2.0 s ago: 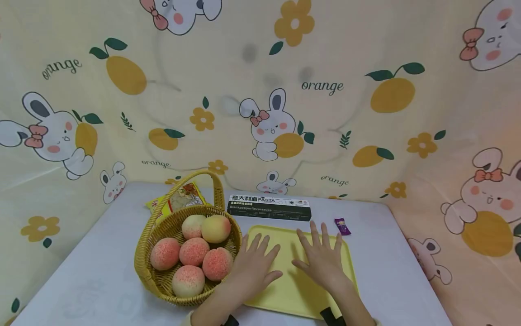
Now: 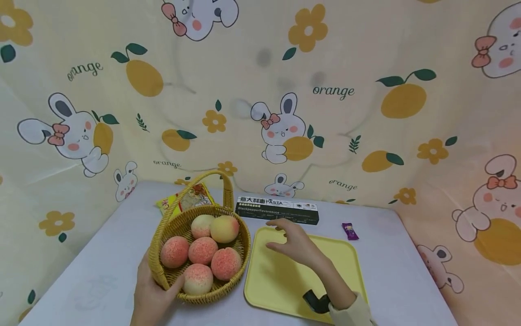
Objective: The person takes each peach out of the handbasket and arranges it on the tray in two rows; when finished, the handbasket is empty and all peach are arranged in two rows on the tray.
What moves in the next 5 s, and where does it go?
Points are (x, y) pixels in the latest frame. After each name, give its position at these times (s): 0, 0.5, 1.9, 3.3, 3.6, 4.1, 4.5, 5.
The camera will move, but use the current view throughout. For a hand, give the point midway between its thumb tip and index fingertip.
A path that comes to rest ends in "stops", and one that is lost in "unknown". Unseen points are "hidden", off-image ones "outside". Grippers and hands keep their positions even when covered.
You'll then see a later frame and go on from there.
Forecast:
right hand: (271, 234) (250, 229) (227, 225) (206, 221) (208, 221) (203, 225) (204, 231) (205, 230)

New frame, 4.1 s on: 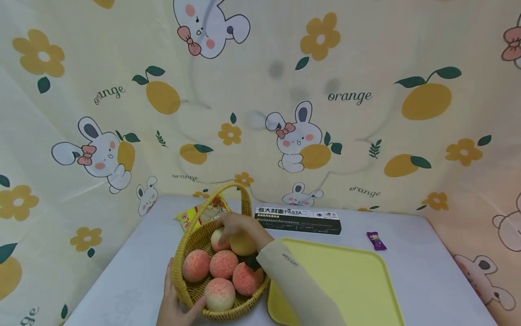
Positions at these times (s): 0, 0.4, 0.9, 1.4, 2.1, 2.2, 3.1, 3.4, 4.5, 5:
pink and cream peach: (220, 240) (219, 240) (220, 241) (216, 237) (219, 233) (219, 233) (230, 234) (242, 232) (292, 252) (295, 257)
right hand: (222, 236) (223, 242) (224, 241) (217, 231) (221, 226) (222, 226) (234, 227) (246, 224) (298, 245) (299, 247)

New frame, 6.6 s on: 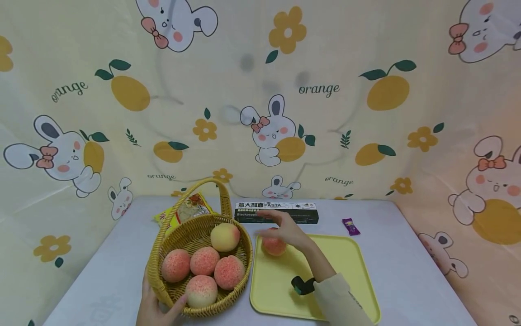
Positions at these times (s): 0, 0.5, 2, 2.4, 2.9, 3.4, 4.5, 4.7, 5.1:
pink and cream peach: (229, 273) (229, 273) (229, 273) (229, 274) (229, 275) (230, 268) (283, 242) (297, 242) (308, 249)
right hand: (262, 223) (223, 227) (227, 261) (228, 272) (227, 277) (230, 264) (288, 234) (302, 233) (313, 238)

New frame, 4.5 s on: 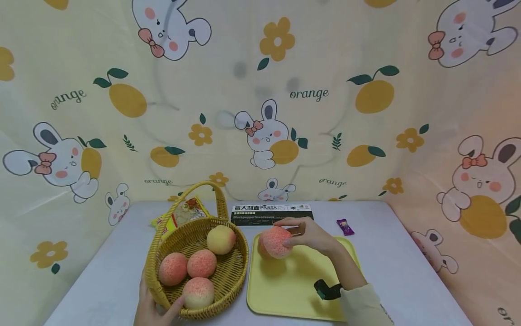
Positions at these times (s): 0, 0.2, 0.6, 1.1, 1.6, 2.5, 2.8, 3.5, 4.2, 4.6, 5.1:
pink and cream peach: (278, 242) (292, 242) (303, 248) (302, 250) (303, 247) stops
right hand: (282, 234) (296, 233) (308, 238) (307, 240) (307, 237) (309, 236) (307, 238) (285, 222) (221, 232) (204, 246) (202, 282)

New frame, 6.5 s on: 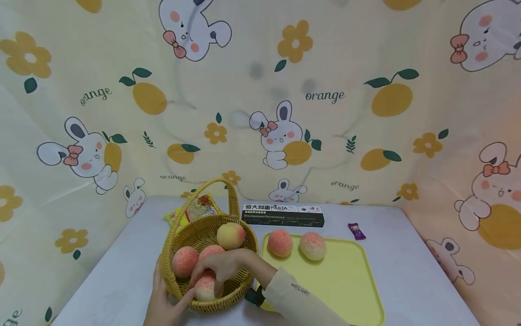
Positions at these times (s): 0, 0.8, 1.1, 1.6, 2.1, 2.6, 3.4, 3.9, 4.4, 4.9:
pink and cream peach: (208, 287) (211, 282) (221, 274) (224, 259) (240, 239) (265, 235) (302, 234) (334, 237) (348, 247) (350, 250)
right hand: (209, 292) (211, 280) (220, 267) (225, 247) (243, 232) (269, 228) (308, 226) (340, 228) (353, 239) (353, 242)

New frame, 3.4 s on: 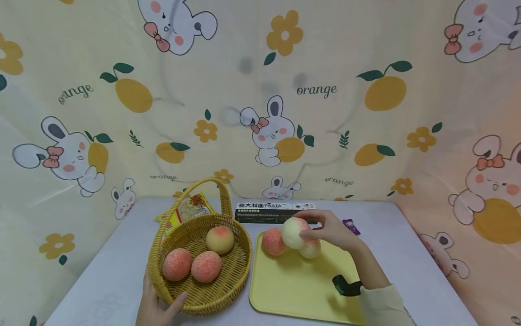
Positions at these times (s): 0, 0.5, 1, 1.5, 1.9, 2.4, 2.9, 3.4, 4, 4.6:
pink and cream peach: (296, 233) (328, 235) (343, 245) (344, 247) (343, 248) stops
right hand: (302, 224) (335, 226) (347, 236) (347, 239) (346, 241) (342, 242) (341, 242) (342, 241) (343, 227) (307, 217)

